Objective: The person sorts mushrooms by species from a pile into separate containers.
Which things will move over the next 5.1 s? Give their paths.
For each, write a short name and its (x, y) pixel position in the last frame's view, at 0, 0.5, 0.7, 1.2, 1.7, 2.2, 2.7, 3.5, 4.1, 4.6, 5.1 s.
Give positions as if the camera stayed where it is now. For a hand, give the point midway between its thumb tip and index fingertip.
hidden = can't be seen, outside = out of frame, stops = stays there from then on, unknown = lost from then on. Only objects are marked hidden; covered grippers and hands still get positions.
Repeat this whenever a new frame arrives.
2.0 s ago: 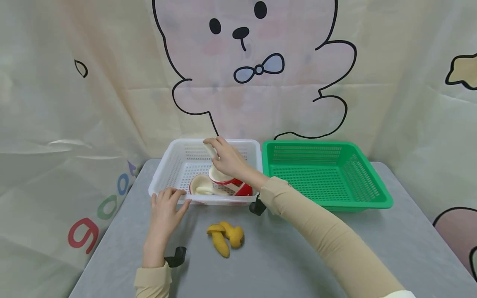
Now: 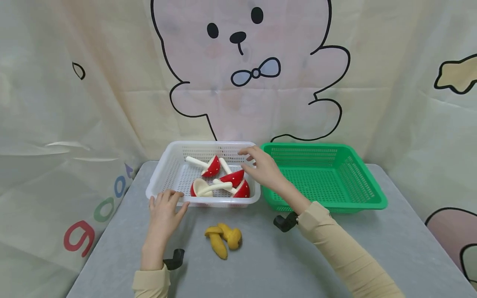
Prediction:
slender yellow mushroom: (217, 243) (217, 243) (217, 243) (217, 243) (217, 243) (217, 243) (217, 243) (219, 246) (220, 246) (227, 237) (249, 219)
left hand: (189, 202) (188, 202) (191, 201) (206, 207) (223, 224) (226, 240) (221, 245) (222, 244) (221, 246) (227, 237) (248, 223)
right hand: (243, 161) (264, 175) (275, 180) (309, 193) (331, 204) (341, 206) stops

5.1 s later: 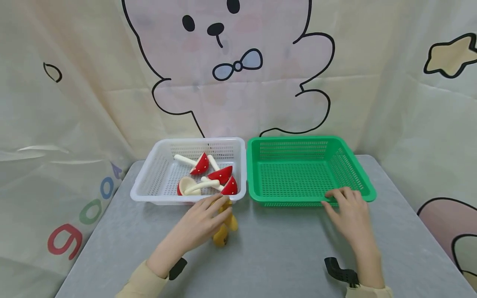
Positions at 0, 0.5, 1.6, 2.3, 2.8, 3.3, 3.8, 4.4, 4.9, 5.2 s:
slender yellow mushroom: (230, 218) (258, 210) (288, 182) (292, 180) (310, 188) stops
left hand: (231, 222) (259, 212) (289, 182) (294, 178) (295, 178) (284, 186) (271, 205) (249, 224) (235, 235) (229, 239)

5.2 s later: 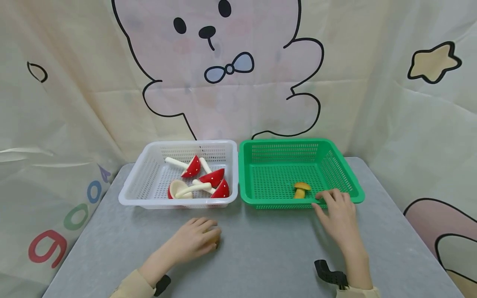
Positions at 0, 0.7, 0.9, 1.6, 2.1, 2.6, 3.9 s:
stout yellow mushroom: (211, 239) (210, 239) (210, 240) (216, 234) (228, 224) (244, 220) (274, 180)
left hand: (221, 242) (217, 246) (217, 247) (223, 242) (235, 234) (250, 231) (278, 188)

